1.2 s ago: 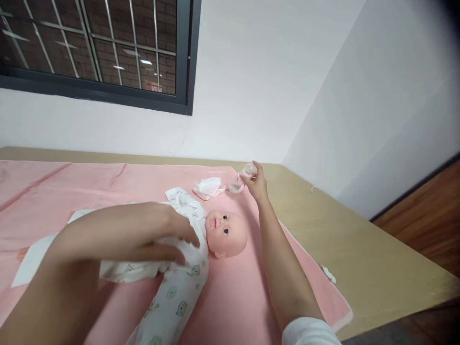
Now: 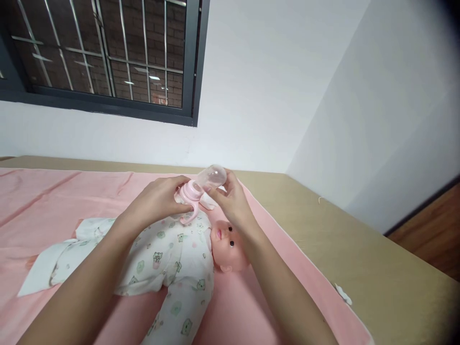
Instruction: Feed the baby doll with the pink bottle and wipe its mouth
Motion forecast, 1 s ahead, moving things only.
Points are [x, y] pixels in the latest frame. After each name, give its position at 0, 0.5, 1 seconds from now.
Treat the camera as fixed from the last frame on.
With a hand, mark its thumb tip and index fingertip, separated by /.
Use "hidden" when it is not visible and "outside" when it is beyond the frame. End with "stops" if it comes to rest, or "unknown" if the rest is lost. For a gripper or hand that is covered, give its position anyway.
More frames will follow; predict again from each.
pink baby bottle: [188, 199] [160, 185] [141, 193]
clear bottle cap: [213, 176] [251, 195] [247, 204]
left hand: [189, 205]/[193, 191] [159, 192]/[161, 174] [145, 199]/[143, 185]
right hand: [203, 183]/[213, 170] [248, 197]/[255, 189] [248, 198]/[256, 198]

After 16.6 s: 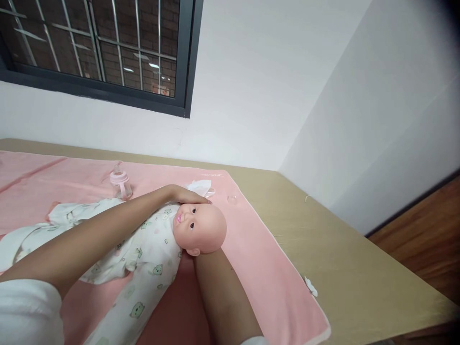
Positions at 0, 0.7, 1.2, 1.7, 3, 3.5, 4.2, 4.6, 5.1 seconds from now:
white wipe cloth: [201, 187] [201, 187] [203, 187] [201, 188] [176, 216] [174, 216] [180, 227] stops
left hand: [214, 204]/[206, 217] [212, 210]/[207, 219] [200, 197]/[193, 201] [185, 193]/[177, 200] [168, 214]/[168, 210] [178, 209]/[169, 206] [188, 225]/[177, 219] [188, 226]/[178, 220] [186, 220]/[178, 216]

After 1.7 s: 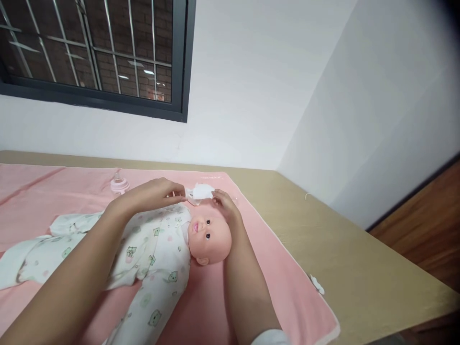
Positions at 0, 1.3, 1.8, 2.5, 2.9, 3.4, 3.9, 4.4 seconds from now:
white wipe cloth: [202, 192] [180, 221] [178, 221] [184, 232] [186, 232] [183, 231] [186, 226] [188, 224]
left hand: [187, 198]/[180, 205] [173, 220]/[172, 216] [182, 214]/[173, 212] [192, 229]/[181, 224] [192, 231]/[182, 225] [190, 225]/[182, 221] [188, 218]/[188, 219] [190, 214]/[190, 217]
right hand: [210, 193]/[213, 195] [190, 207]/[187, 203] [214, 184]/[210, 179] [211, 196]/[210, 193] stops

